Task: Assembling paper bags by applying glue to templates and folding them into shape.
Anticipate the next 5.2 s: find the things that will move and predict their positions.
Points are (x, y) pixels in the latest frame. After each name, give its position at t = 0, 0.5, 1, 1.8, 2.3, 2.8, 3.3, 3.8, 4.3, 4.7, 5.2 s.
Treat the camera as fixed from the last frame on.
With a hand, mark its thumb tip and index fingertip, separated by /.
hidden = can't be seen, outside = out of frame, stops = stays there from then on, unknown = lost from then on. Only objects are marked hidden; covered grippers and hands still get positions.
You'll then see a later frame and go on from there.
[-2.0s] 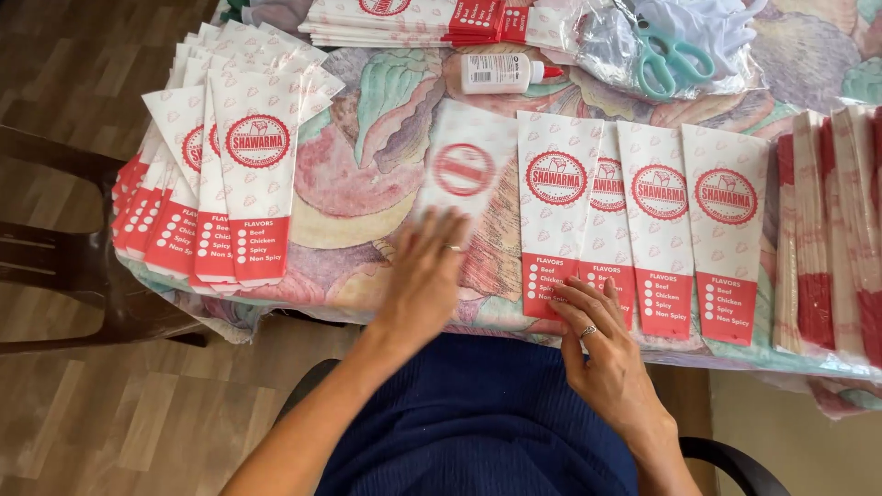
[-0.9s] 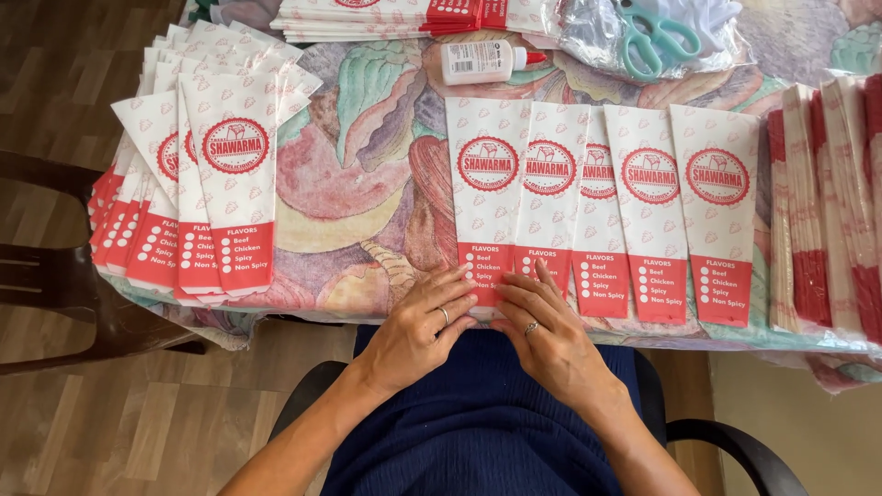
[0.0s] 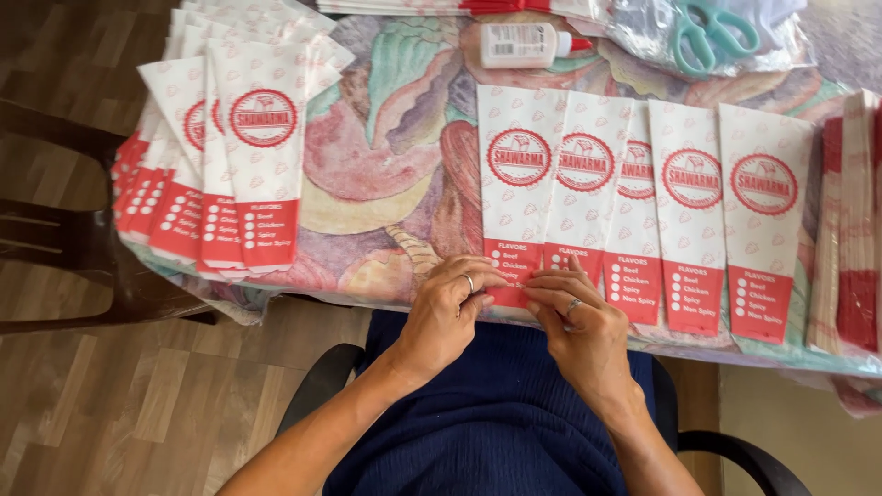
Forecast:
red and white shawarma paper bag: (518, 192) (581, 199) stops
red and white shawarma paper bag: (265, 154) (339, 158) (470, 177) (464, 185) (469, 186) stops
red and white shawarma paper bag: hidden (244, 148) (244, 148) (244, 148) (244, 148) (294, 160) (416, 171) (409, 177) (405, 177) (408, 176) (413, 182)
left hand: (498, 293)/(504, 284) (355, 269)/(378, 206) (491, 268)/(502, 226) (443, 291)/(441, 289) (443, 287)/(440, 280) (339, 239)/(333, 196) (428, 253)/(431, 213) (394, 287)/(392, 271) (388, 283)/(385, 281) (394, 278)/(391, 271) (259, 228)/(240, 187)
right hand: (527, 298)/(524, 296) (529, 306)/(506, 289) (529, 304)/(509, 285) (463, 296)/(467, 296) (469, 293)/(468, 290) (470, 295)/(465, 290) (468, 294)/(459, 288) (415, 300)/(418, 287) (404, 286)/(412, 286) (410, 283)/(413, 281) (416, 286)/(407, 282)

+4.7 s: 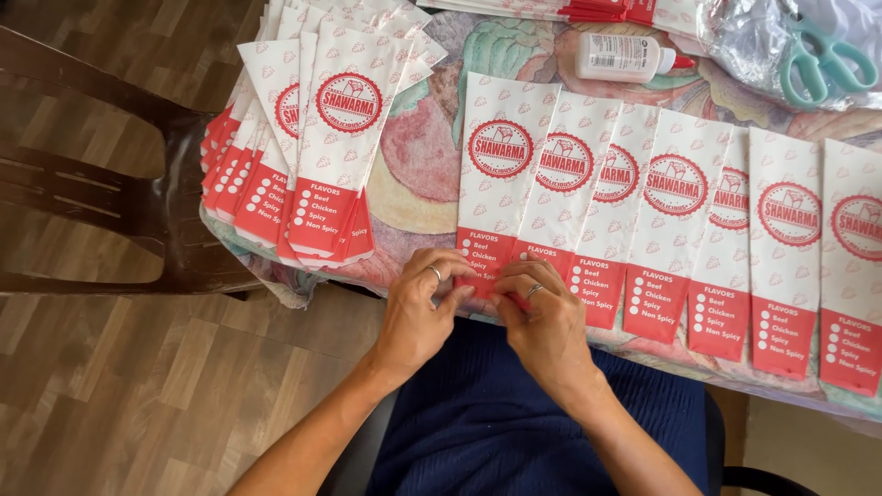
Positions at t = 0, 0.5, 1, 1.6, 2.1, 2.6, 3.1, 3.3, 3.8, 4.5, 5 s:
red and white shawarma paper bag: (340, 138) (335, 138) (437, 156) (427, 153) (406, 131) (622, 15) (434, 166) (436, 174) (431, 175) (438, 174) (438, 172)
red and white shawarma paper bag: hidden hidden (367, 161) (354, 155) (307, 118) (302, 124) (305, 142) stops
loose pile of shawarma paper bags: (303, 131) (303, 131) (303, 131) (299, 127) (299, 128) (302, 132) (286, 128) stops
left hand: (473, 286)/(472, 279) (344, 222)/(329, 179) (429, 242)/(456, 204) (370, 199)/(308, 142) (288, 151)/(262, 125) (291, 155)/(262, 129) (415, 224)/(420, 217) (424, 250)/(425, 232) (414, 280)/(419, 270) (412, 272)/(409, 272) (360, 228)/(363, 218)
right hand: (490, 293)/(495, 292) (496, 297)/(488, 292) (501, 300)/(485, 287) (419, 277)/(418, 241) (437, 244)/(422, 252) (732, 108)/(716, 118) (422, 266)/(413, 263) (433, 277)/(427, 276) (448, 295)/(451, 284) (429, 279)/(438, 281) (439, 285)/(437, 279)

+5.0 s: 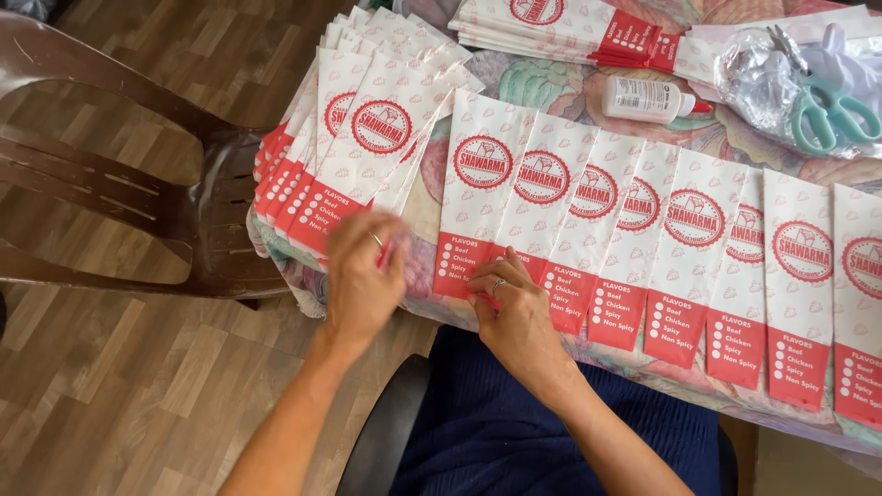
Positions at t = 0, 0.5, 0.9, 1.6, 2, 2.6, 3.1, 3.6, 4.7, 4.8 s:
red and white shawarma paper bag: (362, 156) (344, 132) (345, 126) (354, 110) outside (414, 181) (425, 174) (422, 172) (430, 180) (430, 180)
loose pile of shawarma paper bags: (349, 141) (348, 121) (345, 123) (324, 112) (330, 130) (340, 127) stops
left hand: (402, 238)/(407, 228) (336, 185)/(338, 162) (328, 171)/(319, 167) (359, 185)/(282, 117) (339, 186)/(345, 146) (325, 193)/(331, 157) (398, 259)/(407, 237) (378, 268)/(382, 266) (375, 257)/(396, 242) (382, 261)/(402, 250)
right hand: (470, 296)/(470, 290) (471, 293)/(467, 287) (459, 297)/(454, 285) (394, 93)/(370, 93) outside (453, 196)/(420, 188) (450, 232)/(447, 233) (396, 276)/(404, 276) (455, 280)/(446, 270) (514, 301)/(512, 289)

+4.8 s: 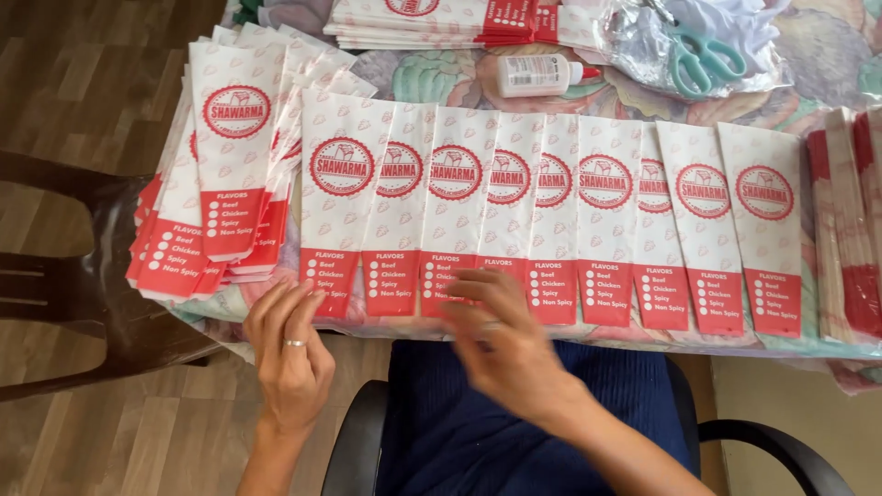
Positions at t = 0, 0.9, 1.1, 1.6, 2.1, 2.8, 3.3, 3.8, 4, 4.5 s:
white glue bottle with red nozzle: (540, 74) (540, 74) (555, 71) (701, 109) outside outside outside (876, 380) outside outside
left hand: (300, 309)/(319, 293) (526, 136)/(532, 104) (518, 82)/(547, 40) (663, 119)/(694, 106) (819, 292)/(813, 288) (774, 313)/(761, 315) (779, 350)/(755, 316) (755, 372)/(764, 310) (761, 367)/(771, 308) (763, 365)/(774, 308)
right hand: (445, 321)/(440, 309) (570, 310)/(567, 310) (611, 313)/(617, 308) (860, 280)/outside outside outside outside (858, 380)/outside outside (870, 383)/outside

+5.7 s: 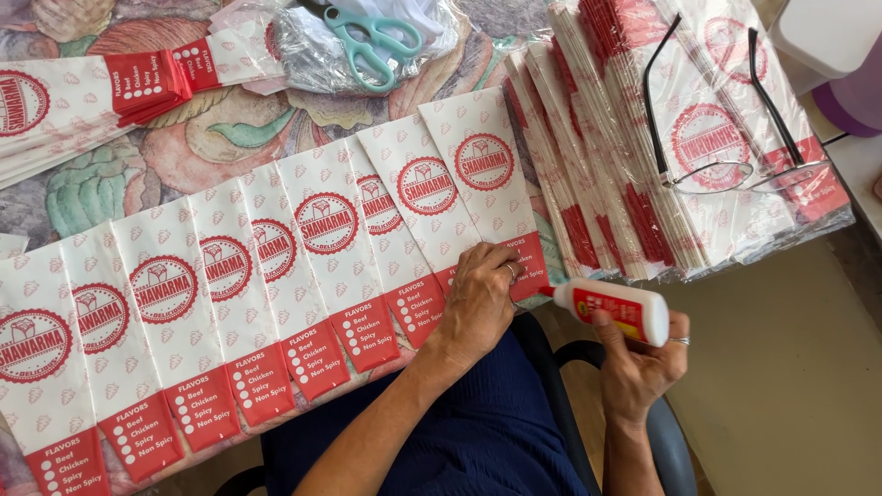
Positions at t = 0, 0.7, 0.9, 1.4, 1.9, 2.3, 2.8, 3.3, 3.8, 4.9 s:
white glue bottle with red nozzle: (612, 309) (634, 317) (597, 321) (526, 334) (533, 334) (556, 330) (559, 323) (570, 328) (485, 345) (529, 331)
left hand: (498, 278)/(522, 269) (515, 277)/(522, 257) (474, 303)/(473, 298) (470, 338)/(471, 294) (480, 334)/(472, 293) (470, 314)/(475, 290) (452, 306)/(472, 293) (428, 312)/(428, 304) (426, 356)/(418, 319) (395, 334)/(413, 321)
right hand: (601, 312)/(632, 313) (627, 321)/(661, 330) (590, 329)/(625, 331) (515, 347)/(537, 333) (522, 345)/(546, 329) (545, 339)/(569, 326) (549, 331)/(583, 324) (563, 336)/(600, 332) (473, 360)/(494, 339) (524, 345)/(557, 330)

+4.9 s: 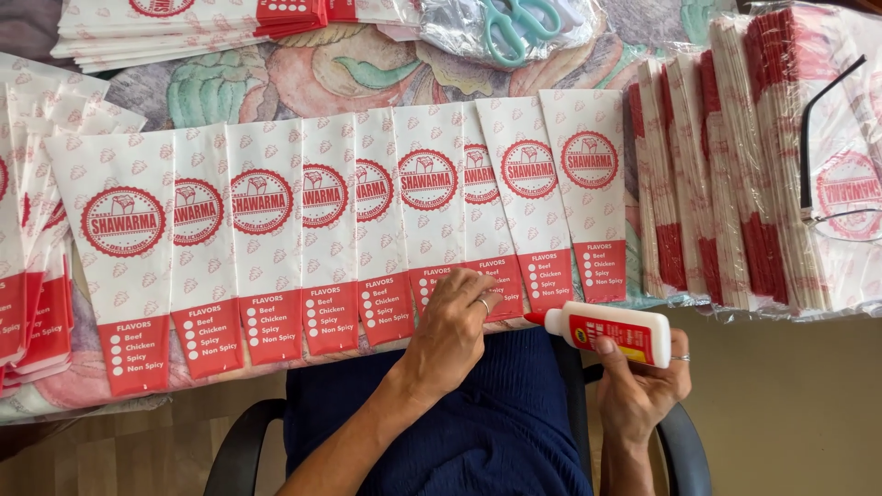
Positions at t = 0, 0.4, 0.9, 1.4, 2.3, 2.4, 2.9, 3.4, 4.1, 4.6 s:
white glue bottle with red nozzle: (608, 331) (538, 333) (524, 332) (491, 333) (443, 340) (430, 343) (465, 338) (487, 328) (363, 344) (411, 335)
left hand: (476, 300)/(498, 292) (446, 330)/(443, 301) (440, 330)/(440, 301) (429, 313)/(439, 301) (373, 355)/(382, 317) (369, 354)/(383, 318) (376, 333)/(384, 313) (360, 327)/(381, 312) (306, 361)/(307, 332) (316, 343)/(311, 330)
right hand: (602, 341)/(636, 336) (528, 344)/(550, 329) (510, 345)/(546, 324) (482, 348)/(504, 334) (432, 357)/(465, 327) (420, 360)/(441, 336) (455, 351)/(484, 327) (480, 339)/(513, 319) (354, 365)/(386, 333) (402, 349)/(432, 322)

